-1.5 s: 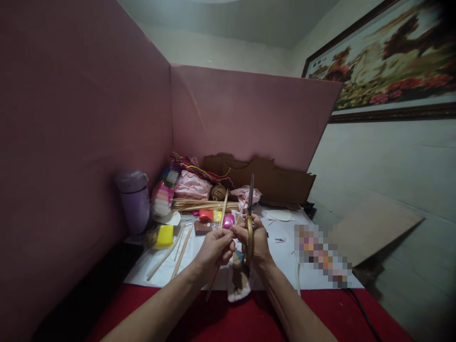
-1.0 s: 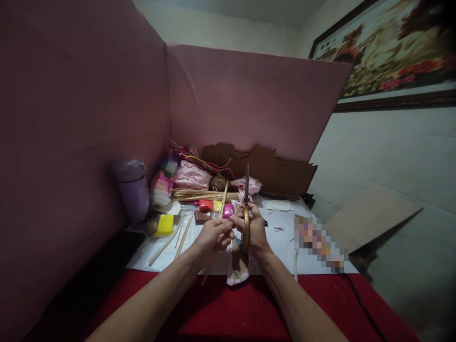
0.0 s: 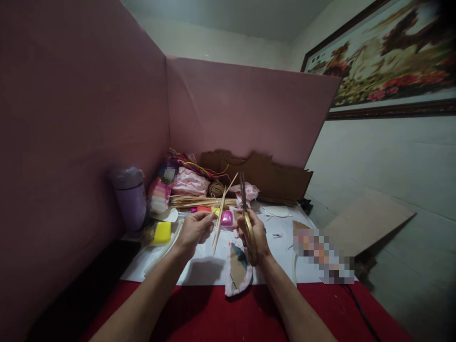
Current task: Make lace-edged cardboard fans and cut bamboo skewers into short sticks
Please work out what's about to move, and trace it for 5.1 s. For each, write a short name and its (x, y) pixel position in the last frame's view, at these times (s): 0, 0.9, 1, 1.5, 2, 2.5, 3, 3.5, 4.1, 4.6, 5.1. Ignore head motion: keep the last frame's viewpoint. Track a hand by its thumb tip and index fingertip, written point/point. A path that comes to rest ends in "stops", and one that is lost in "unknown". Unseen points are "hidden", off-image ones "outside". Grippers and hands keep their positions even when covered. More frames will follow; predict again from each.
gold-handled scissors: (247, 220) (235, 232) (234, 232) (234, 233) (234, 233) (234, 233) (234, 233) (234, 233) (235, 231) (233, 232) (232, 236)
long bamboo skewer: (214, 211) (208, 208) (210, 206) (206, 211) (206, 211) (206, 212) (206, 213) (207, 214) (197, 219) (197, 217) (205, 213)
left hand: (218, 212)/(218, 218) (212, 209)/(212, 217) (212, 210)/(212, 218) (212, 212)/(211, 220) (213, 213)/(212, 219) (213, 213)/(211, 221) (212, 214)/(210, 223) (213, 215)/(211, 223) (206, 216)/(207, 218) (207, 216)/(210, 217) (212, 213)/(210, 220)
right hand: (237, 215)/(237, 212) (223, 237)/(224, 234) (223, 239)/(223, 232) (222, 240)/(220, 232) (222, 239)/(222, 233) (222, 238)/(222, 231) (223, 237)/(222, 236) (223, 238)/(231, 242) (221, 236)/(229, 238) (221, 237)/(226, 239) (218, 242)/(225, 240)

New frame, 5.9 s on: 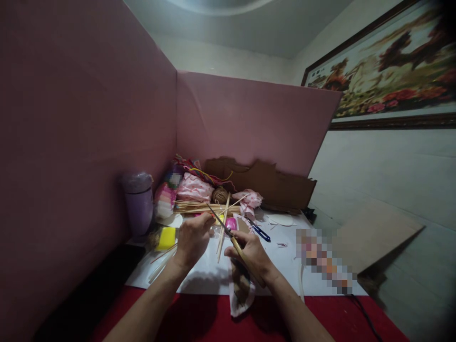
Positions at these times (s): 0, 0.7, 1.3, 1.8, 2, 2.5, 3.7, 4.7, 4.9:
gold-handled scissors: (235, 243) (235, 242) (232, 245) (232, 243) (232, 244) (232, 243) (234, 240) (237, 239) (258, 224)
long bamboo skewer: (212, 219) (215, 216) (212, 220) (209, 220) (213, 217) (212, 219) (215, 211) (199, 212) (196, 217)
left hand: (215, 221)/(217, 225) (219, 219)/(215, 223) (217, 220)/(207, 229) (217, 219)/(208, 229) (214, 221)/(204, 231) (217, 219)/(208, 229) (218, 218)/(218, 221) (206, 210)/(199, 216) (205, 208)/(200, 211)
right hand: (223, 250)/(230, 249) (223, 251)/(227, 243) (221, 258)/(222, 242) (220, 258)/(222, 241) (220, 260)/(222, 242) (221, 258)/(223, 241) (220, 252)/(224, 234) (224, 247)/(230, 232) (256, 230)/(262, 226)

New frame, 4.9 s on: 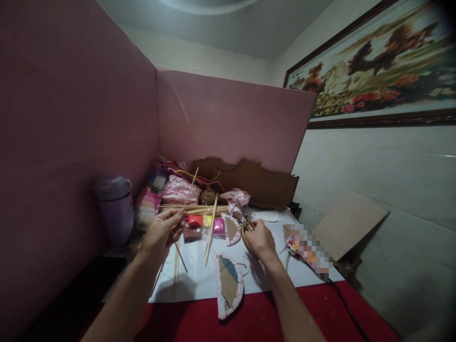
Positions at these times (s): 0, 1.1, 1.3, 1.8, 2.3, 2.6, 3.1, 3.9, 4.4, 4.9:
gold-handled scissors: (244, 223) (257, 241) stops
long bamboo skewer: (179, 222) (202, 235) (203, 236) (203, 235) (183, 244) (179, 257) (182, 231) (200, 227) (205, 253) (203, 264)
short bamboo stick: (181, 257) hidden hidden hidden (183, 259) (193, 264) (204, 254) (194, 250) (186, 239) hidden
left hand: (188, 212)/(184, 215) (211, 235)/(210, 243) (211, 236)/(209, 243) (210, 236)/(209, 246) (210, 236)/(207, 244) (199, 220)/(202, 215) (198, 218)/(192, 216) (197, 213)/(196, 224) (193, 230)/(189, 235) (176, 233)/(172, 239)
right hand: (243, 229)/(250, 224) (223, 234)/(217, 224) (222, 235)/(217, 226) (218, 235)/(216, 230) (238, 223)/(235, 229) (250, 222)/(242, 217) (238, 219)/(233, 214) (213, 232)/(208, 239) (203, 245)/(204, 258) (207, 243)/(208, 255)

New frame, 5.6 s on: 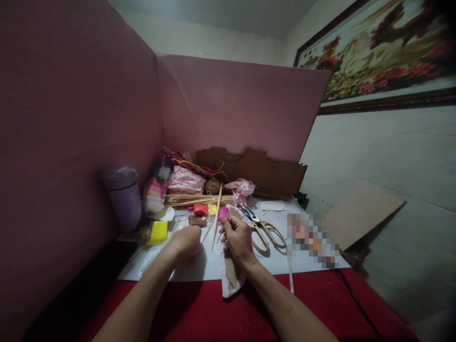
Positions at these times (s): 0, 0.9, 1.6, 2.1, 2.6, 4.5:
long bamboo skewer: (215, 220) (222, 216) (217, 215) (216, 200) (220, 188) (208, 190)
short bamboo stick: hidden hidden (195, 228) (198, 225) (200, 222) (205, 212)
left hand: (198, 244)/(199, 246) (185, 233)/(182, 234) (202, 205)/(199, 208) unknown
right hand: (221, 217)/(223, 229) (218, 221)/(221, 235) (214, 223)/(218, 229) (218, 220)/(216, 226) (208, 229)/(209, 232) (204, 235)/(204, 242)

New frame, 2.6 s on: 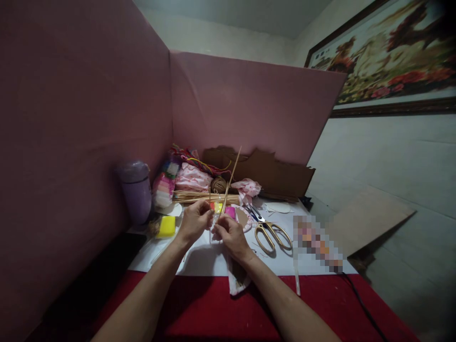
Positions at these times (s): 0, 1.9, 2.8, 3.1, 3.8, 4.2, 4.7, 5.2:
long bamboo skewer: (229, 186) (217, 187) (211, 191) (211, 191) (212, 191) (211, 191) (211, 191) (209, 195)
short bamboo stick: (210, 219) (215, 209) (212, 213) (212, 212) (212, 212) (212, 212) (212, 212) (212, 222)
left hand: (215, 211)/(211, 213) (221, 213)/(220, 217) (215, 199)/(217, 200) stops
right hand: (216, 226)/(217, 229) (212, 231)/(212, 238) (210, 232)/(210, 238) (210, 233)/(210, 239) (210, 233)/(210, 239) (210, 234)/(210, 239) (210, 233)/(211, 240) (211, 230)/(209, 233)

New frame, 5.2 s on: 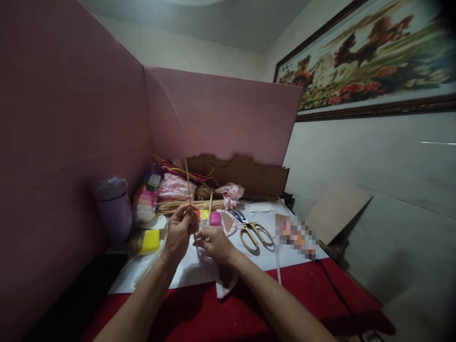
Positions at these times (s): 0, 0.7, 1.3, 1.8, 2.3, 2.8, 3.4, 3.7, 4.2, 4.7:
gold-handled scissors: (250, 229) (247, 226) (273, 192) (249, 249) (235, 244) (233, 243) stops
long bamboo skewer: (191, 204) (187, 210) (191, 216) (194, 223) (200, 224) (200, 223) (200, 224) (199, 225) (199, 224) (202, 219)
short bamboo stick: (195, 231) (185, 238) (183, 248) hidden hidden hidden hidden hidden hidden hidden
left hand: (194, 208)/(196, 210) (189, 206)/(192, 209) (194, 209)/(198, 211) (206, 217)/(205, 224) (210, 223)/(211, 230) (211, 224)/(215, 225) (210, 223)/(215, 226) (210, 222)/(214, 227) stops
right hand: (196, 239)/(195, 242) (255, 231)/(252, 222) (278, 195)/(273, 191) (243, 255)/(245, 248) (228, 253)/(230, 246) (225, 254)/(229, 245) (222, 252)/(226, 242) (221, 250)/(224, 244) (219, 253)/(229, 253) (218, 249)/(227, 249)

